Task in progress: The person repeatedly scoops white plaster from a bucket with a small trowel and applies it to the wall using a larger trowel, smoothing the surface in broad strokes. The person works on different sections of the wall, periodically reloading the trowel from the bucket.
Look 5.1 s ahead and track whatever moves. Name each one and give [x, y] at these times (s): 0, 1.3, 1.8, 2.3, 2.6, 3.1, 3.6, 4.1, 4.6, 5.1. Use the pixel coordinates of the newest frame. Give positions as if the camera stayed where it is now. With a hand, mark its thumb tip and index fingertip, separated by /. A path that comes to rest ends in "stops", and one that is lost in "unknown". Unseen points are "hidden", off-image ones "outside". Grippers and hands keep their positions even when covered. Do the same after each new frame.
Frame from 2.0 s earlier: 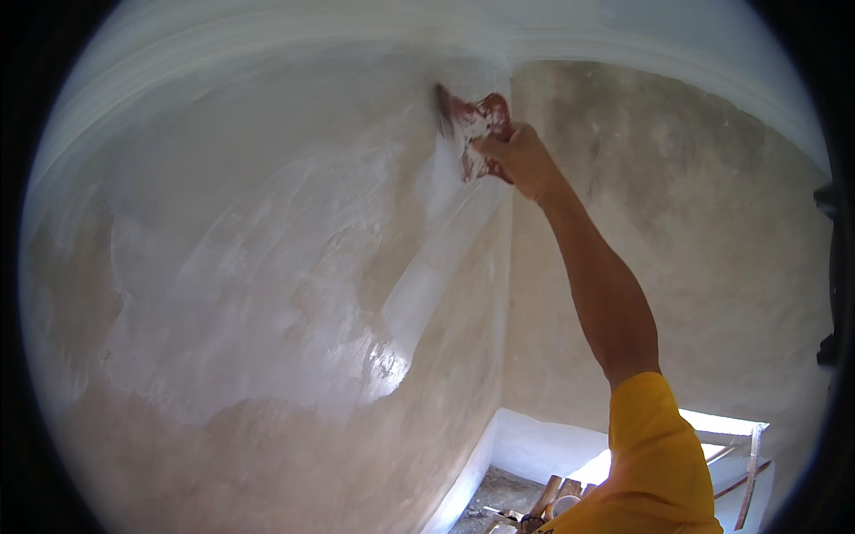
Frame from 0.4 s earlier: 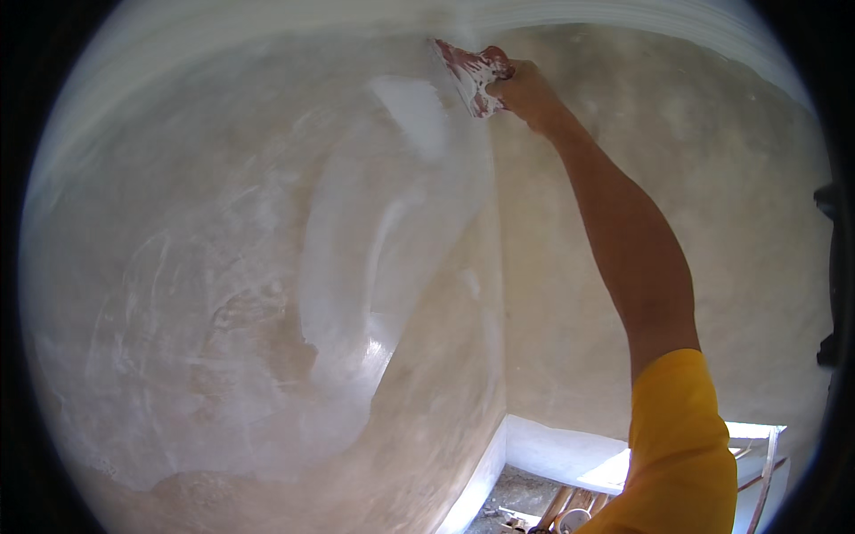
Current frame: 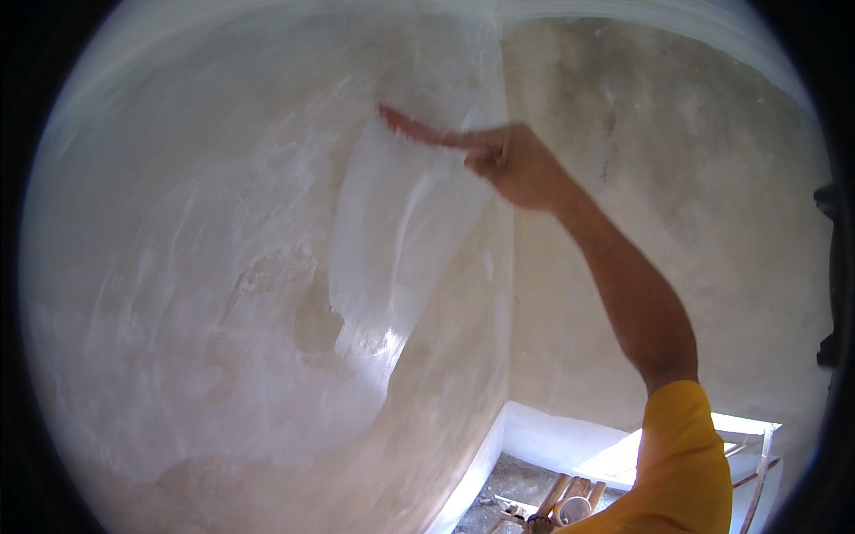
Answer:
red plastic plastering trowel: [425, 133] [313, 287] [424, 260] [399, 188] [359, 180] [284, 248] [358, 257] [470, 231] [435, 236] [376, 251]
right hand: [478, 168]/[450, 145] [360, 320]/[320, 298] [442, 281]/[420, 260] [398, 186]/[400, 183] [359, 188]/[361, 183] [323, 287]/[303, 263] [393, 297]/[355, 270] [470, 244]/[469, 241] [441, 244]/[439, 233] [381, 295]/[379, 274]

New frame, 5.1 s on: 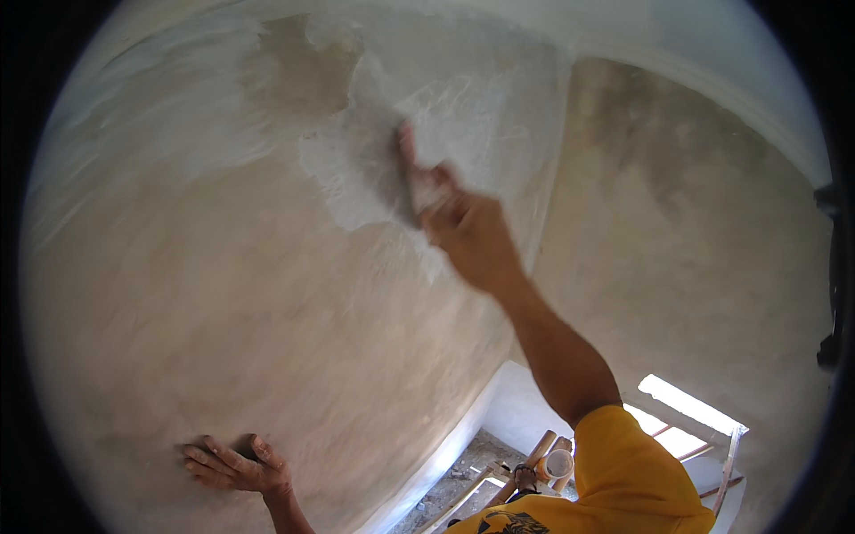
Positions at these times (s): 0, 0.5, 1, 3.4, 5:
red plastic plastering trowel: [425, 180] [485, 164] [533, 237] [525, 284] [594, 182]
left hand: [254, 443]/[202, 436] [200, 474]/[156, 474] [192, 485]/[145, 486] unknown
right hand: [426, 228]/[423, 207] [488, 186]/[484, 169] [541, 248]/[537, 247] [538, 288]/[532, 277] [601, 206]/[593, 201]

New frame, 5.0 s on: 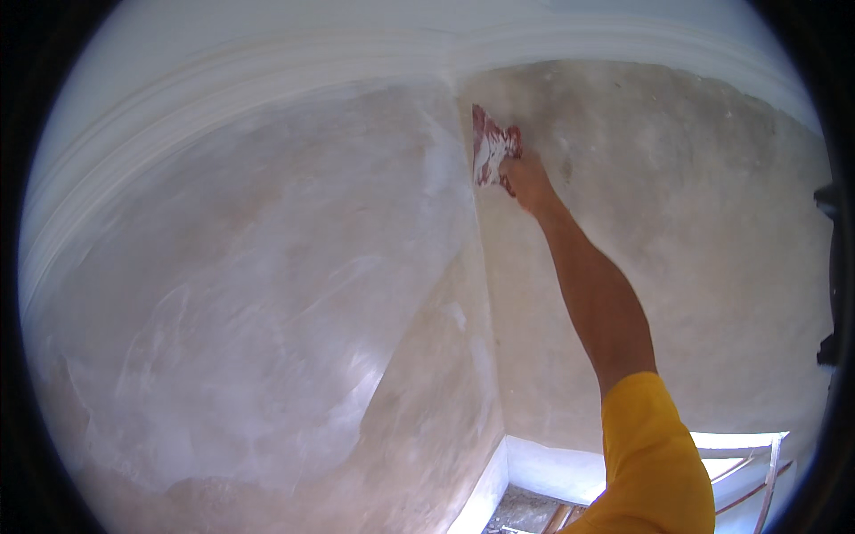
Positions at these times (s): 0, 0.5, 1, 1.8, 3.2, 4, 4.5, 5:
red plastic plastering trowel: [492, 147] [476, 131] [470, 133] [582, 123] [411, 360] [161, 176] [220, 265] [254, 144]
right hand: [504, 168]/[498, 167] [475, 138]/[472, 134] [480, 152]/[475, 149] [588, 133]/[586, 130] [422, 387]/[407, 359] [204, 182]/[160, 163] [266, 283]/[213, 247] [299, 143]/[263, 134]

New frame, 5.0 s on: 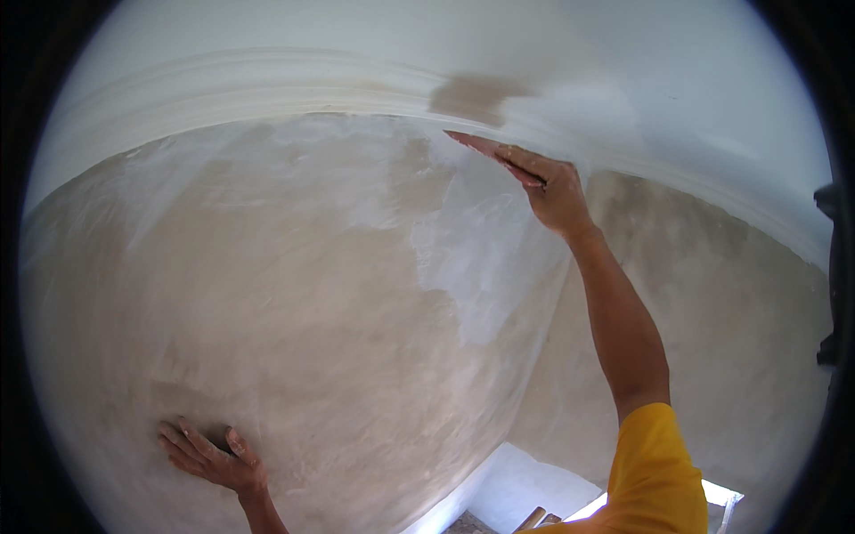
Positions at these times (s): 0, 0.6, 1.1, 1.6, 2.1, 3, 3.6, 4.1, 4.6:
red plastic plastering trowel: [492, 151] [509, 127] [491, 158] [468, 317] [450, 143] [457, 121] [444, 116] [442, 222] [441, 393]
left hand: [226, 434]/[174, 422] [236, 463]/[180, 452] [230, 464]/[173, 454] [232, 464]/[173, 452] [234, 464]/[177, 451] [235, 460]/[181, 449] [235, 461]/[181, 451] stops
right hand: [533, 173]/[507, 149] [554, 146]/[530, 127] [540, 182]/[511, 160] [507, 328]/[474, 306] [508, 170]/[466, 137] [521, 144]/[481, 124] [512, 130]/[470, 115] [494, 241]/[458, 220] [469, 398]/[441, 376]

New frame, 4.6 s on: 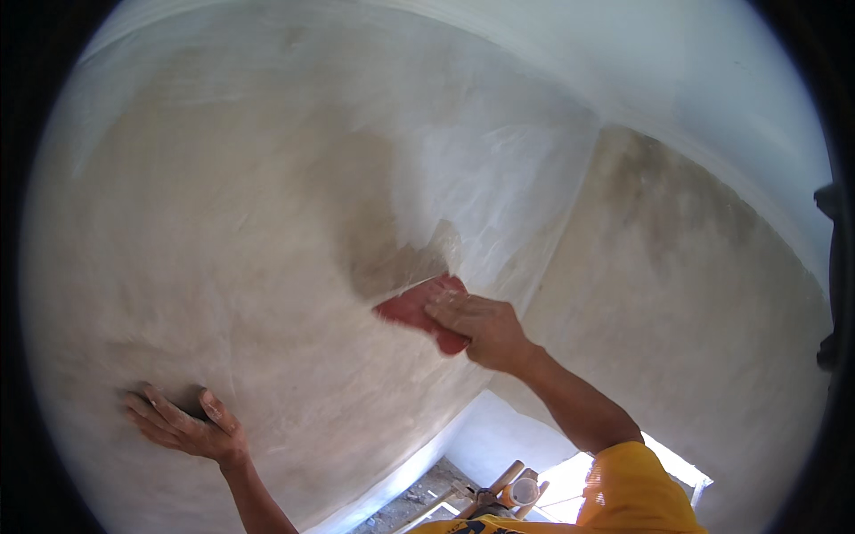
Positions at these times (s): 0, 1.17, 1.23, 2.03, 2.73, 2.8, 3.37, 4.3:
red plastic plastering trowel: [425, 308] [522, 116] [497, 126] [598, 281] [588, 274] [592, 267] [512, 353] [608, 228]
right hand: [454, 316]/[426, 287] [533, 152]/[523, 141] [517, 179]/[507, 154] [601, 291]/[599, 286] [589, 293]/[587, 287] [587, 287]/[589, 276] [521, 388]/[520, 361] [608, 260]/[605, 236]

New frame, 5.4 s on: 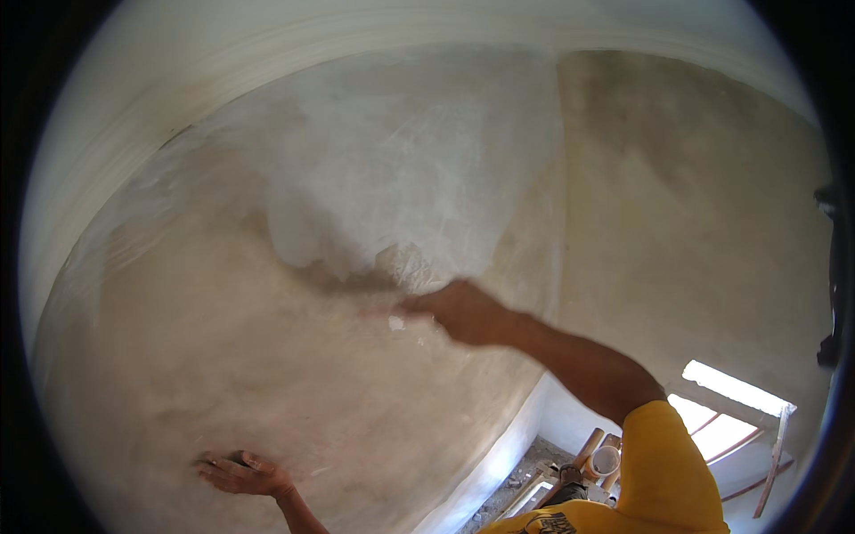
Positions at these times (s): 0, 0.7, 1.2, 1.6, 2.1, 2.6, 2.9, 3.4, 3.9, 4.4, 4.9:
red plastic plastering trowel: [391, 308] [346, 298] [512, 345] [584, 202] [575, 153] [553, 187] [460, 366] [429, 401] [519, 459] [514, 472] [532, 473]
left hand: [241, 454]/[207, 455] [242, 454]/[205, 453] [253, 452]/[210, 453] [288, 418]/[237, 423] [320, 501]/[280, 510] [317, 460]/[272, 467] [317, 444]/[267, 448] [288, 454]/[242, 455] [374, 480]/[344, 473] [510, 479]/[511, 477] [522, 472]/[518, 469]
right hand: [432, 283]/[398, 270] [384, 303]/[357, 291] [512, 352]/[502, 342] [588, 210]/[588, 208] [583, 158]/[584, 158] [558, 203]/[556, 195] [470, 380]/[463, 357] [439, 412]/[429, 396] [527, 461]/[524, 460] [521, 490]/[510, 495] [601, 479]/[601, 482]

